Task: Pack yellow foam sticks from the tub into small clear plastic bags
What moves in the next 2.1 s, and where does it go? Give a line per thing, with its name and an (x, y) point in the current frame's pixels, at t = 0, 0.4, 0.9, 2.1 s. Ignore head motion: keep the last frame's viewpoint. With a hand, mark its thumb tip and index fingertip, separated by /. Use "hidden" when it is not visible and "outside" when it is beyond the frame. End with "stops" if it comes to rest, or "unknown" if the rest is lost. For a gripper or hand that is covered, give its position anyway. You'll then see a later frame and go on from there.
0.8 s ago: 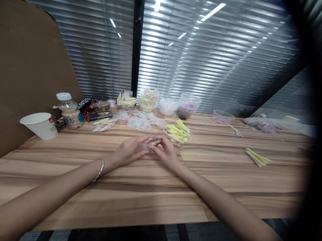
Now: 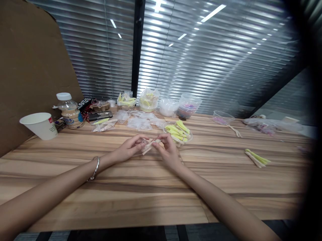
small clear plastic bag: (142, 146) (137, 154) (136, 154) (135, 151)
bunch of pale yellow foam sticks: (149, 147) (152, 143) (152, 142) (141, 145)
left hand: (144, 145)/(149, 140) (141, 141)/(150, 142) (140, 141)/(150, 144) (138, 137)/(148, 140)
right hand: (155, 144)/(158, 140) (158, 138)/(160, 136) (159, 138)/(159, 136) (152, 145)/(149, 142)

